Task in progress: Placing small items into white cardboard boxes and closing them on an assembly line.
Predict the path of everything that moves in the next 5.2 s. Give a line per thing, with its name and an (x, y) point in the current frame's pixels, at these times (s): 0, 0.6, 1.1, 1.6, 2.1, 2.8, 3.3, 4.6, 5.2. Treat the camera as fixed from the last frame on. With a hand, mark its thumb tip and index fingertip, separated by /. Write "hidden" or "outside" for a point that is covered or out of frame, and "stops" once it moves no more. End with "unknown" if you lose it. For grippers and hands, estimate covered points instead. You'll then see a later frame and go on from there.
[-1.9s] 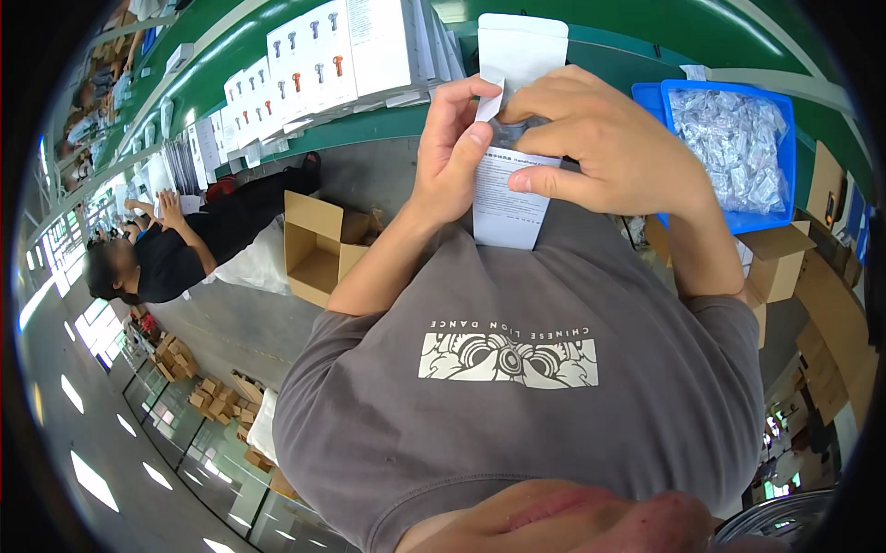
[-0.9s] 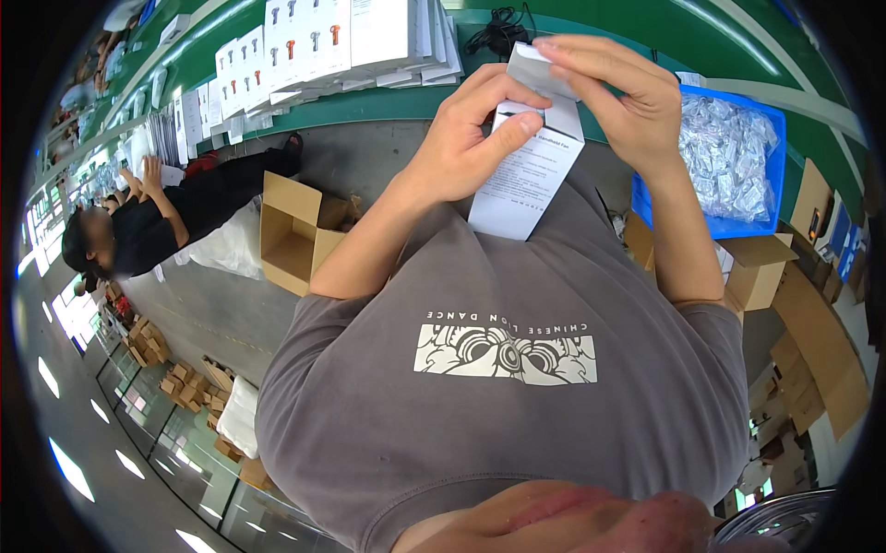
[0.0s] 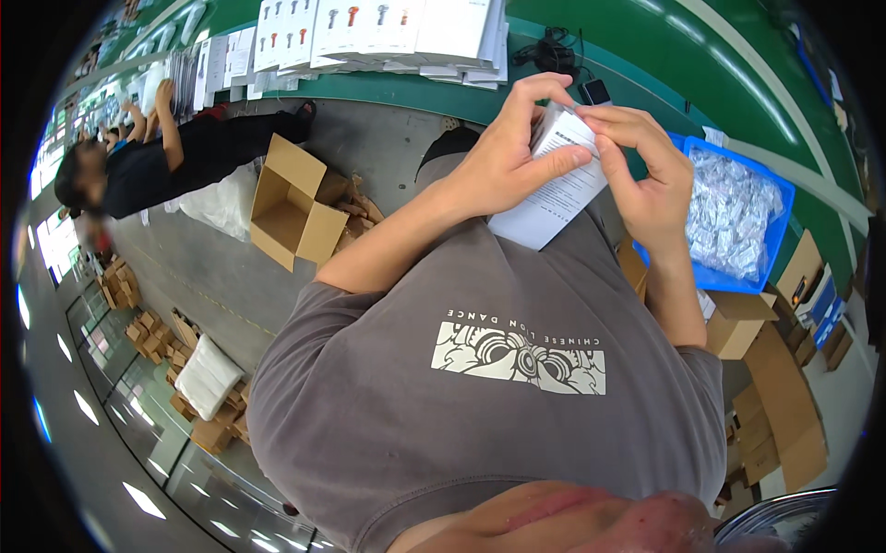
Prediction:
white cardboard product box: (551, 177) (271, 102) (351, 14) (314, 12) stops
white cardboard product box: hidden hidden hidden (214, 68) (185, 103) (325, 129) (449, 179) (318, 140) (497, 158)
bubble-wrapped handheld fan: hidden outside outside outside outside (524, 24) (512, 65) (292, 133) (459, 131)
left hand: (576, 156)/(559, 99) (233, 90)/(220, 40) outside (221, 73)/(199, 71) (173, 106)/(180, 100) (284, 89)/(305, 52) (406, 78)/(416, 48) (291, 162)/(253, 89) (497, 166)/(443, 66)
right hand: (597, 143)/(584, 112) outside outside outside unknown

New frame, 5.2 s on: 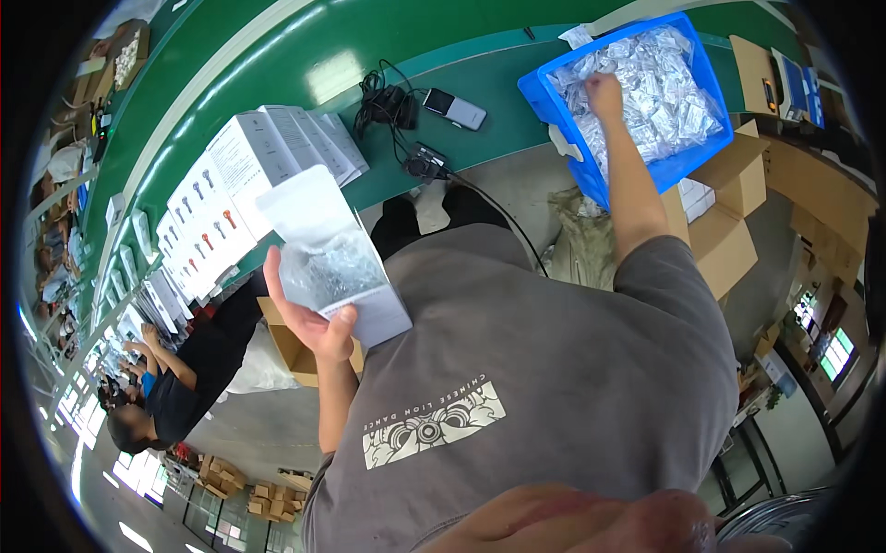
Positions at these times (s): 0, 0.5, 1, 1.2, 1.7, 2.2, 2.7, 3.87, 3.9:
white cardboard product box: (353, 288) (389, 249) (410, 223) (415, 220) (410, 227) (403, 235) (398, 242) (400, 230) (398, 230)
bubble-wrapped handheld fan: (330, 270) (347, 218) (349, 206) (357, 204) hidden hidden hidden hidden hidden
small clear accessory packet: hidden hidden (648, 40) (487, 74) (331, 242) (305, 273) hidden hidden hidden
left hand: (348, 306)/(271, 250) (368, 258)/(296, 203) (372, 245)/(298, 195) (379, 238)/(306, 187) (364, 273)/(286, 215) (352, 285)/(272, 242) (361, 294)/(305, 253) (346, 276)/(310, 249) (345, 277)/(309, 249)
right hand: (584, 81)/(591, 81) (630, 58)/(639, 64) (638, 51)/(634, 50) (525, 36)/(496, 3) (340, 238)/(323, 232) (314, 289)/(315, 266) (348, 291)/(347, 275) (344, 247)/(328, 246) (344, 246)/(327, 246)

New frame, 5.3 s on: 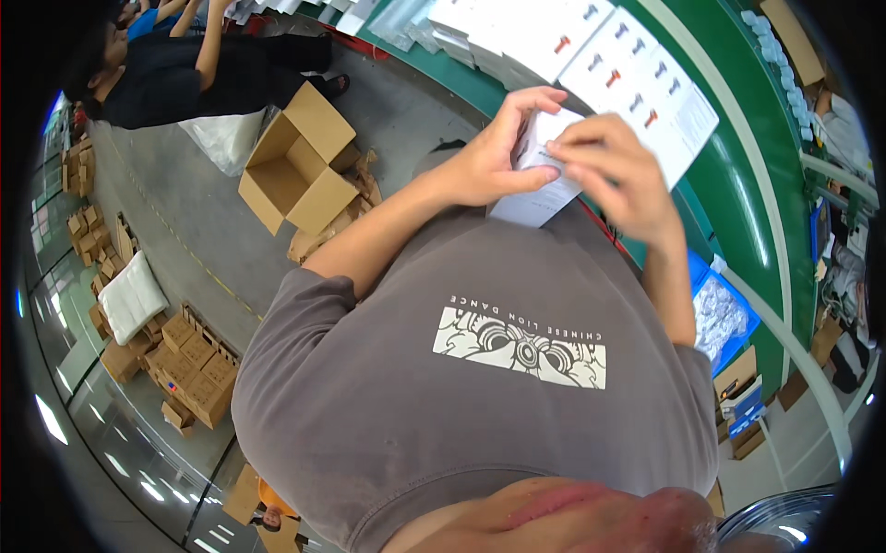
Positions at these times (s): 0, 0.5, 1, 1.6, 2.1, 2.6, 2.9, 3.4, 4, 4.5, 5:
white cardboard product box: (543, 173) (502, 9) (524, 23) stops
white cardboard product box: hidden hidden outside outside outside (444, 175) (555, 207) (561, 239) (563, 202) (605, 205) (678, 288)
bubble-wrapped handheld fan: hidden outside outside outside outside (541, 167) (608, 243) (681, 238) (573, 148) (567, 162) (661, 252)
left hand: (552, 172)/(555, 106) outside outside outside outside (429, 114)/(469, 139) (505, 116)/(517, 92) (561, 142)/(584, 124) (531, 139)/(562, 110) (597, 212)/(600, 103) (667, 280)/(683, 201)
right hand: (569, 176)/(559, 149) (742, 85)/(734, 69) (680, 78)/(682, 70) outside outside (535, 195)/(510, 152) (595, 219)/(587, 181) (703, 165)/(692, 104) (568, 173)/(571, 131) (723, 254)/(724, 244) (671, 300)/(672, 304)

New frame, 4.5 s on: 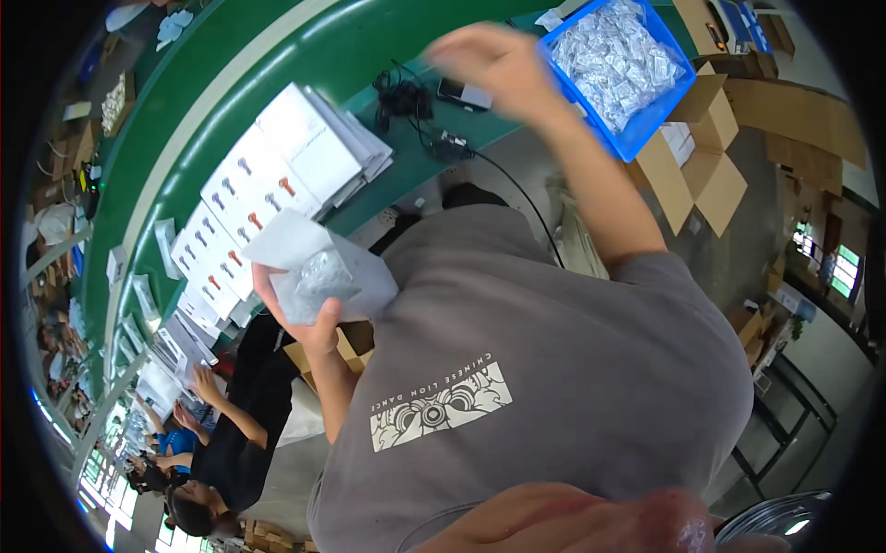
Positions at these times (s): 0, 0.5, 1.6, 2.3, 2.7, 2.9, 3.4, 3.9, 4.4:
white cardboard product box: (339, 279) (448, 201) (465, 245) (434, 299) (433, 300) (426, 294) (430, 278) (416, 282) (408, 283)
bubble-wrapped handheld fan: (316, 281) (417, 195) hidden hidden hidden hidden hidden hidden hidden
small clear accessory packet: hidden hidden (441, 181) (417, 226) hidden hidden hidden hidden hidden
left hand: (337, 298)/(265, 248) (440, 207)/(362, 157) (462, 195)/(395, 142) (441, 248)/(377, 226) (441, 246)/(371, 228) (432, 243)/(357, 225) (438, 239)/(409, 207) (430, 230)/(400, 210) (433, 223)/(384, 206)
right hand: (470, 65)/(460, 59) (585, 86)/(591, 85) (462, 170)/(447, 169) (470, 228)/(463, 231) (452, 240)/(426, 240) (428, 216)/(407, 217) (399, 159)/(385, 160) (403, 198)/(390, 197) (404, 212)/(384, 209)

